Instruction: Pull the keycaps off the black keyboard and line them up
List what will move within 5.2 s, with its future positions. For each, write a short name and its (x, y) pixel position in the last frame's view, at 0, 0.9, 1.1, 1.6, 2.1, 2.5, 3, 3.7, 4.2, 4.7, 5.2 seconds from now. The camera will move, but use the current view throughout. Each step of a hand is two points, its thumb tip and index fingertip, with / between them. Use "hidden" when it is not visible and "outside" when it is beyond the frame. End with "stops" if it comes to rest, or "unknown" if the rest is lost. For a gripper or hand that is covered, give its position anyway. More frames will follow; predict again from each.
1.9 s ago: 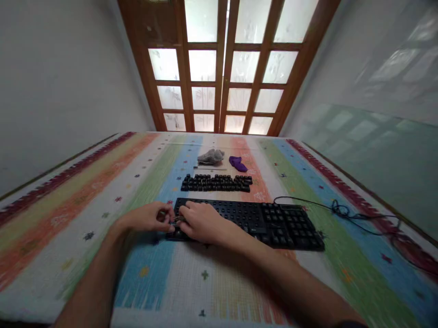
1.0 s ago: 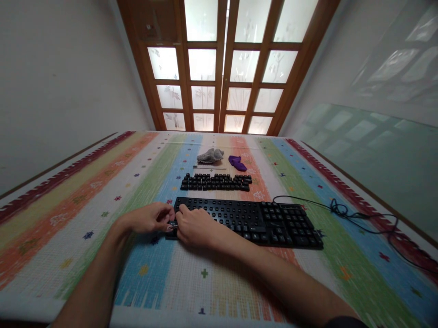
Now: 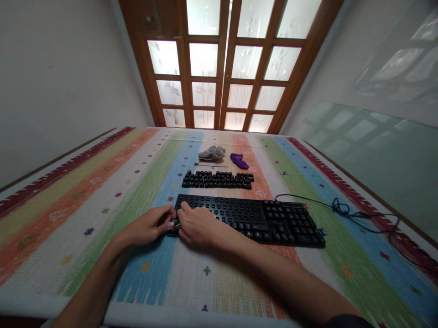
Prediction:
small metal keycap puller: (176, 227) (177, 232) (178, 233) (179, 233) (181, 219) (191, 208) (212, 185) (223, 176) stops
wide black keycap: hidden (175, 228) (174, 228) (175, 227) (177, 217) (183, 206) (181, 191) (184, 189) stops
left hand: (175, 224)/(170, 224) (174, 227)/(169, 229) (174, 227)/(170, 230) (174, 226)/(170, 230) (176, 218)/(174, 219) (179, 209)/(181, 206) (180, 192)/(178, 190) (182, 192)/(179, 189) (182, 195)/(180, 193) (184, 193)/(180, 187) (185, 192)/(180, 185)
right hand: (177, 227)/(180, 220) (176, 236)/(181, 225) (175, 236)/(181, 225) (176, 235)/(180, 224) (180, 224)/(185, 215) (189, 215)/(192, 202) (211, 187)/(213, 186) (223, 178)/(223, 182) (223, 178)/(222, 180) stops

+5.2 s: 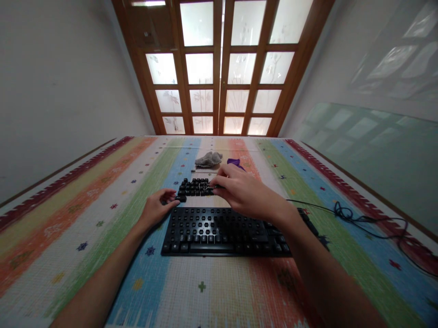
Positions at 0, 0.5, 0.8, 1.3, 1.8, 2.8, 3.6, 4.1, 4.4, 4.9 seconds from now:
small metal keycap puller: (213, 187) (212, 187) (205, 194) (191, 216) (186, 221) (187, 220) (194, 227) (172, 228) (181, 208) (193, 191)
left hand: (180, 202)/(176, 194) (181, 201)/(178, 194) (182, 200)/(177, 194) (181, 200)/(178, 194) (175, 195)/(174, 194) (180, 205)/(178, 209) (180, 206)/(179, 210) (180, 206)/(178, 210) (179, 207)/(178, 210) (182, 202)/(182, 208)
right hand: (215, 190)/(212, 192) (213, 193)/(215, 197) (205, 201)/(208, 207) (188, 228)/(188, 231) (182, 230)/(182, 234) (182, 229)/(182, 237) (193, 235)/(187, 232) (169, 238)/(176, 241) (177, 217)/(181, 222) (186, 199)/(188, 206)

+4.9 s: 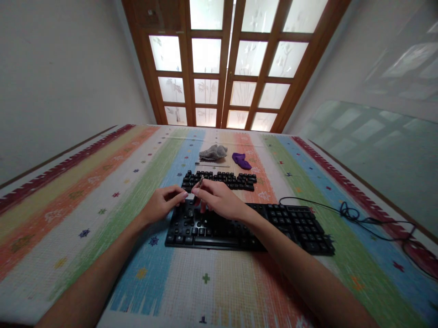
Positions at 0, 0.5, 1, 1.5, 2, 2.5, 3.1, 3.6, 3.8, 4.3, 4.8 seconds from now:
small metal keycap puller: (200, 183) (203, 182) (205, 182) (200, 187) (200, 190) (199, 189) (203, 182) (223, 166) (225, 166) (222, 169) (220, 171)
small black keycap: (196, 200) (195, 193) (197, 192) (194, 196) (191, 196) (190, 196) (186, 192) (201, 194) (206, 195) (205, 193) (204, 192)
left hand: (187, 194)/(187, 200) (189, 208)/(190, 200) (191, 204)/(189, 197) (192, 203)/(190, 199) (192, 201)/(188, 198) (192, 201)/(187, 198) (189, 195)/(186, 190) (201, 198)/(200, 197) (206, 198)/(205, 199) (205, 194)/(206, 198) (204, 196)/(206, 195)
right hand: (193, 191)/(194, 198) (198, 189)/(192, 192) (201, 188)/(195, 192) (200, 190)/(195, 190) (195, 195)/(192, 193) (196, 194)/(191, 192) (202, 189)/(202, 190) (221, 173)/(218, 175) (224, 173)/(222, 176) (224, 176)/(223, 178) (223, 177)/(222, 180)

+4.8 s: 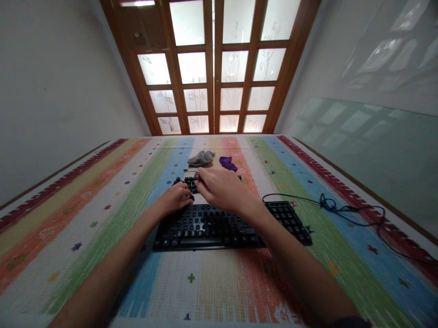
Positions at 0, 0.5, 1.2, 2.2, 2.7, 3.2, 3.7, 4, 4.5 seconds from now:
small black keycap: (192, 197) (191, 197) (183, 196) stops
left hand: (191, 201)/(194, 200) (190, 200)/(191, 199) (182, 199)/(183, 198) (181, 199)/(183, 198) (182, 198)/(183, 197) (181, 198)/(183, 197) (182, 198)/(183, 195) stops

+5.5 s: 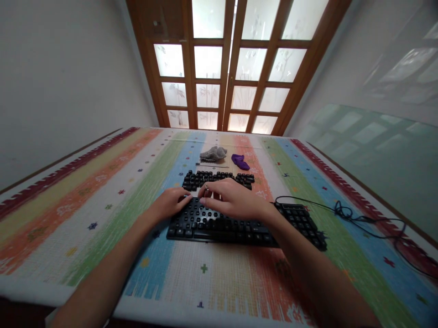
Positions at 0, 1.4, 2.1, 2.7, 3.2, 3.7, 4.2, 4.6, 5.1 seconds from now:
small metal keycap puller: (205, 190) (207, 209) (201, 210) (197, 203) (201, 192) (210, 184) (214, 183) (216, 183) (219, 178)
small black keycap: hidden hidden hidden hidden hidden (201, 197) (203, 192) (203, 191) (207, 188)
left hand: (191, 197)/(192, 199) (194, 202)/(190, 204) (193, 202)/(189, 204) (193, 202)/(189, 205) (192, 202)/(189, 205) (192, 189)/(198, 198) (197, 205)/(197, 195) (196, 202)/(197, 194) (198, 200)/(198, 193)
right hand: (201, 201)/(201, 204) (201, 218)/(200, 224) (196, 220)/(195, 224) (192, 212)/(196, 219) (194, 203)/(197, 211) (202, 191)/(199, 195) (208, 188)/(202, 189) (209, 188)/(202, 188) (211, 184)/(206, 184)

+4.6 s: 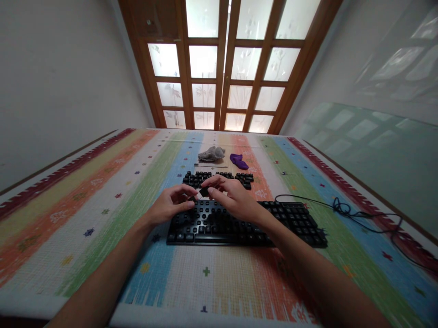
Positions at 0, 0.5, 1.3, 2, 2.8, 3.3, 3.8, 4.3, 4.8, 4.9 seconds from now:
small metal keycap puller: (216, 184) (219, 179) (229, 171) (238, 163) (234, 165) (211, 201) (210, 204) (218, 209) (199, 213) (199, 212)
left hand: (196, 204)/(197, 196) (198, 201)/(198, 194) (196, 196)/(197, 193) (197, 193)/(200, 195) (198, 192)/(200, 190) (201, 200)/(199, 203) (200, 206)/(199, 209) stops
right hand: (210, 189)/(202, 190) (211, 185)/(206, 185) (221, 176)/(216, 175) (230, 170)/(224, 170) (226, 172)/(221, 174) (205, 216)/(207, 219) (204, 217)/(204, 219) (209, 219)/(210, 219) (195, 226)/(199, 225) (194, 223)/(197, 222)

